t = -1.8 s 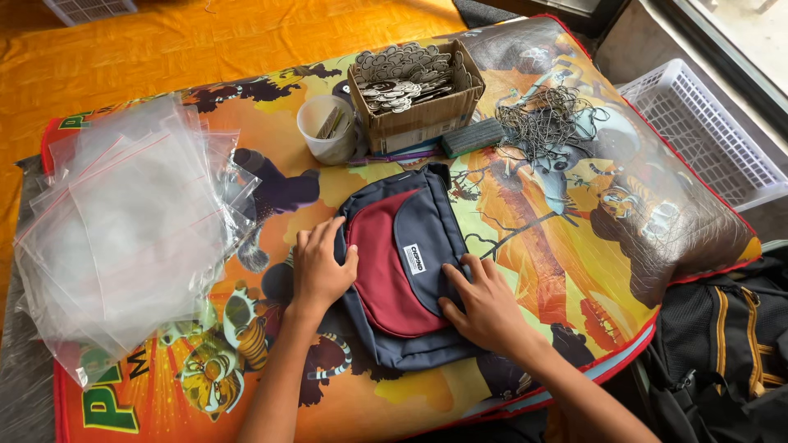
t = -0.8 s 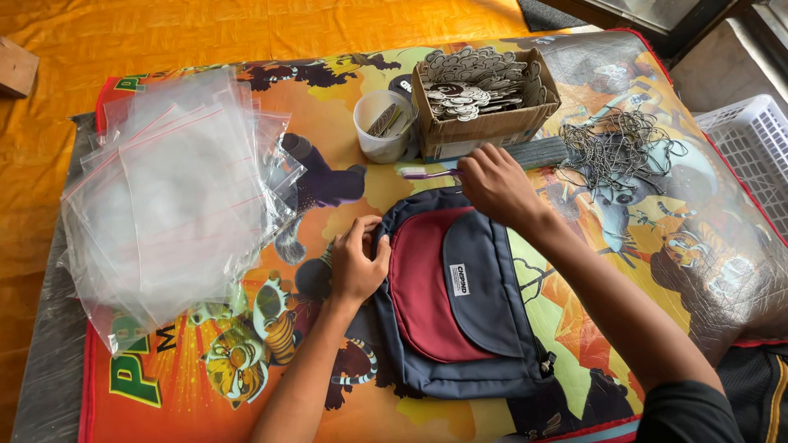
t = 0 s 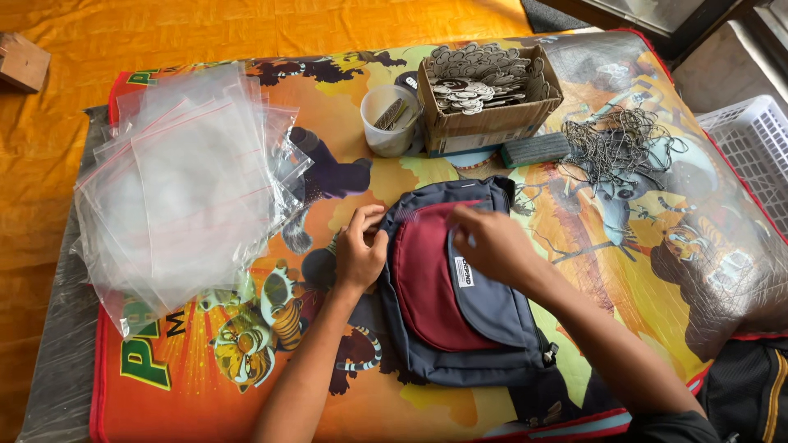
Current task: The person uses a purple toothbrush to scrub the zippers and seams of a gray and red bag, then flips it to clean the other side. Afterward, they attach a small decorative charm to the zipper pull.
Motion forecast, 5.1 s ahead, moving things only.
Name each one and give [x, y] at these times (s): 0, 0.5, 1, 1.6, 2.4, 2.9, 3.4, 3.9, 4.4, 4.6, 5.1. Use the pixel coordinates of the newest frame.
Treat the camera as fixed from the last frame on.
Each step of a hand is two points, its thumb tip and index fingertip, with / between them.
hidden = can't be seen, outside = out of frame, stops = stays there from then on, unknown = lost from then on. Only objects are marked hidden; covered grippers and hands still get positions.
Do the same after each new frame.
gray and red bag: [461, 283] [459, 282] [460, 281] [452, 280] [453, 266] [458, 276] stops
purple toothbrush: [451, 217] [459, 209] [465, 244] [495, 302] [506, 285] [499, 257] [445, 217] [445, 221] [450, 210] [443, 221] [446, 204]
left hand: [381, 234]/[384, 213] [380, 233]/[384, 212] [380, 234]/[386, 212] [390, 262]/[409, 244] [479, 377]/[482, 340] [407, 248]/[387, 251] [404, 226]/[392, 235] [396, 224]/[390, 228] stops
right hand: [457, 234]/[453, 228] [468, 215]/[464, 209] [483, 258]/[476, 248] [511, 327]/[517, 299] [496, 314]/[526, 309] [494, 275]/[521, 281] [458, 220]/[454, 218] [460, 227]/[461, 234] [464, 216]/[462, 219] [455, 223]/[449, 227] [458, 209]/[456, 208]

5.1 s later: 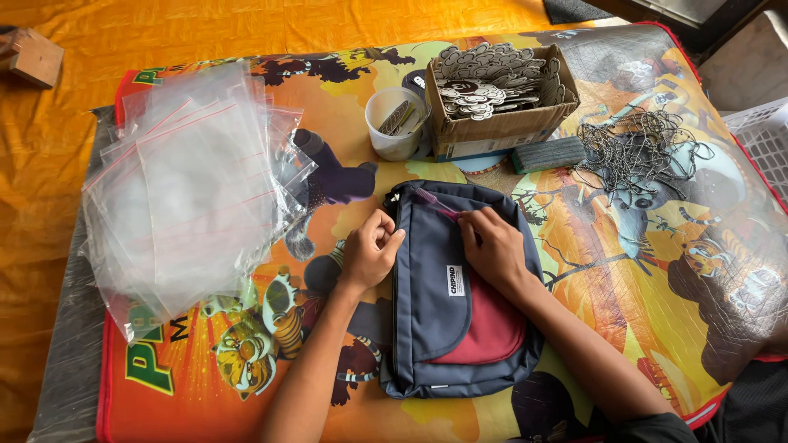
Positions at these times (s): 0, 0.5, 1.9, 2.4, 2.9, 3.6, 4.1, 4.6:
purple toothbrush: [451, 213] [451, 240] [448, 262] [447, 262] [442, 289] [441, 293] [450, 295] [451, 330]
left hand: [399, 232]/[391, 236] [417, 243]/[401, 244] [398, 250]/[385, 271] [404, 278]/[385, 292] [396, 275]/[379, 293] [397, 274]/[382, 292] [399, 306]/[383, 323] [398, 304]/[384, 322]
right hand: [463, 219]/[461, 218] [468, 252]/[462, 246] [472, 268]/[476, 281] [468, 269]/[472, 276] [466, 293]/[464, 302] [465, 296]/[469, 304] [474, 298]/[473, 305] [473, 326]/[482, 338]

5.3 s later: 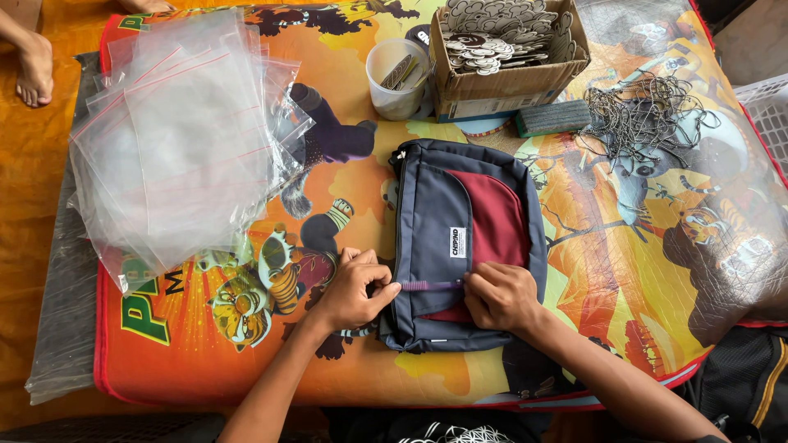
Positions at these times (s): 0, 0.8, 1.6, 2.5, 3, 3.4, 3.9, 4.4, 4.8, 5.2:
purple toothbrush: [443, 284] [453, 316] [491, 211] [517, 179] [541, 183] [485, 178] [496, 182] [544, 199] [550, 253] [530, 194]
left hand: [398, 285]/[377, 296] [395, 284]/[374, 292] [430, 246]/[445, 248] [445, 247]/[460, 218] [469, 202]/[472, 179] [467, 192]/[469, 188] [474, 196]/[475, 191] [474, 198]/[475, 188] [476, 198]/[480, 175] [488, 214]/[493, 198]
right hand: [467, 281]/[477, 296] [476, 300]/[475, 305] [507, 226]/[515, 224] [535, 189]/[542, 185] [561, 187]/[568, 193] [492, 179]/[501, 179] [502, 187]/[509, 183] [556, 205]/[566, 203] [560, 282]/[563, 275] [537, 215]/[539, 209]

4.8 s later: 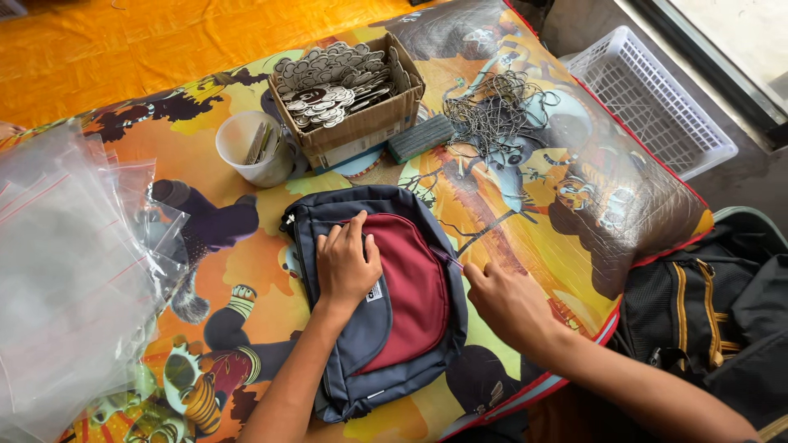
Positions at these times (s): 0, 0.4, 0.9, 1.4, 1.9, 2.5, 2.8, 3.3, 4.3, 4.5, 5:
purple toothbrush: [458, 265] [423, 215] [460, 238] [481, 315] [458, 249] [446, 249] [465, 339] [468, 284] [475, 303] [489, 317] [487, 376]
left hand: [370, 238]/[366, 215] [389, 249]/[388, 231] [388, 250]/[389, 232] [387, 248]/[389, 227] [388, 253]/[389, 233] [388, 253]/[399, 235] [387, 250]/[402, 230] [392, 249]/[402, 231] [403, 267]/[408, 239] stops
right hand: [475, 289]/[475, 281] [436, 232]/[435, 225] [473, 265]/[467, 256] [501, 343]/[505, 339] [450, 262]/[465, 261] [442, 263]/[455, 266] [479, 366]/[491, 371] [481, 309]/[480, 302] [489, 325]/[490, 321] [509, 339]/[510, 331] [506, 390]/[520, 396]

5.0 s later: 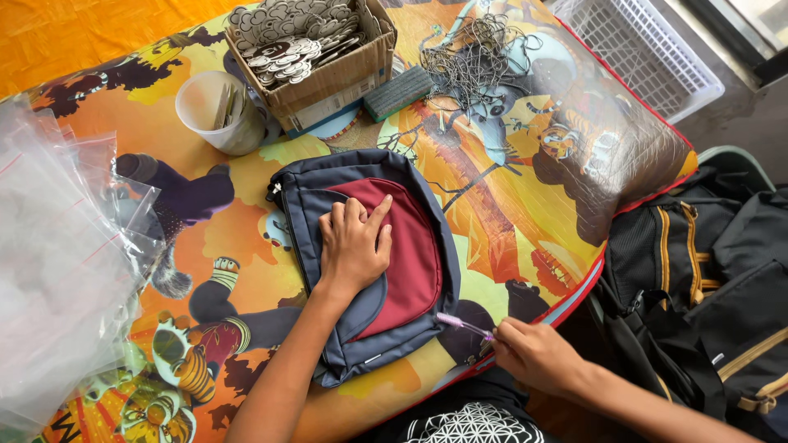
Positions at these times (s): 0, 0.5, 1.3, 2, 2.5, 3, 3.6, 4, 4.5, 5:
purple toothbrush: [475, 330] [480, 315] [404, 325] [429, 316] [442, 316] [473, 276] [468, 264] [487, 234] [477, 239] [437, 237]
left hand: [388, 228]/[389, 198] [387, 230]/[388, 200] [386, 231]/[385, 202] [386, 231]/[386, 201] [388, 232]/[388, 204] [387, 232]/[386, 202] [385, 231]/[383, 202] [385, 231]/[384, 203] [387, 231]/[385, 202] [394, 256]/[362, 239]
right hand: [494, 342]/[508, 347] [504, 322]/[511, 328] [428, 319]/[435, 325] [453, 312]/[460, 312] [458, 319]/[457, 319] [487, 276]/[493, 277] [494, 267]/[495, 265] [512, 249]/[515, 244] [499, 250]/[507, 250] [460, 252]/[472, 245]

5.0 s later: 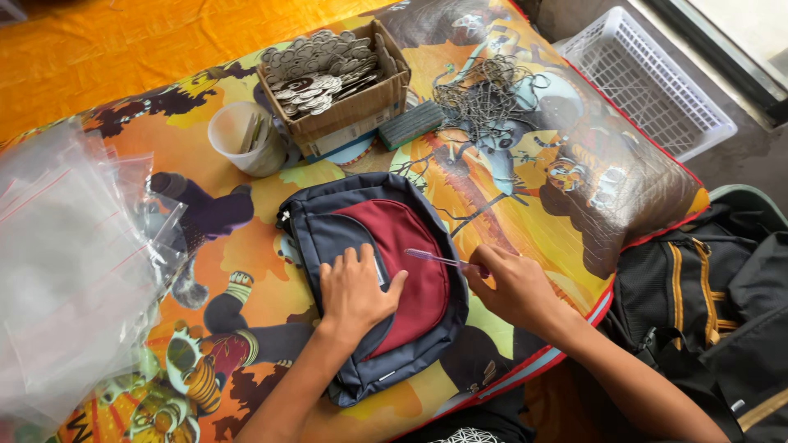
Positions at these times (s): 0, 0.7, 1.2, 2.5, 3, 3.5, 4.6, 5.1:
gray and red bag: [373, 284] [387, 279] [397, 274] [388, 272] [385, 274] [388, 276] [386, 285] [385, 284]
purple toothbrush: [443, 261] [410, 235] [419, 236] [353, 221] [395, 283] [392, 320] [439, 246] [422, 242]
left hand: [401, 277]/[371, 259] [335, 271]/[330, 283] [293, 283]/[279, 256] [315, 254]/[317, 238] [322, 257]/[332, 235] [326, 257]/[337, 235] [361, 269]/[341, 227] [360, 269]/[343, 228]
right hand: [466, 276]/[477, 270] [405, 260]/[436, 251] [419, 259]/[445, 251] [376, 227]/[362, 217] [420, 291]/[409, 284] [417, 324]/[411, 324] [460, 260]/[461, 255] [443, 246]/[440, 243]

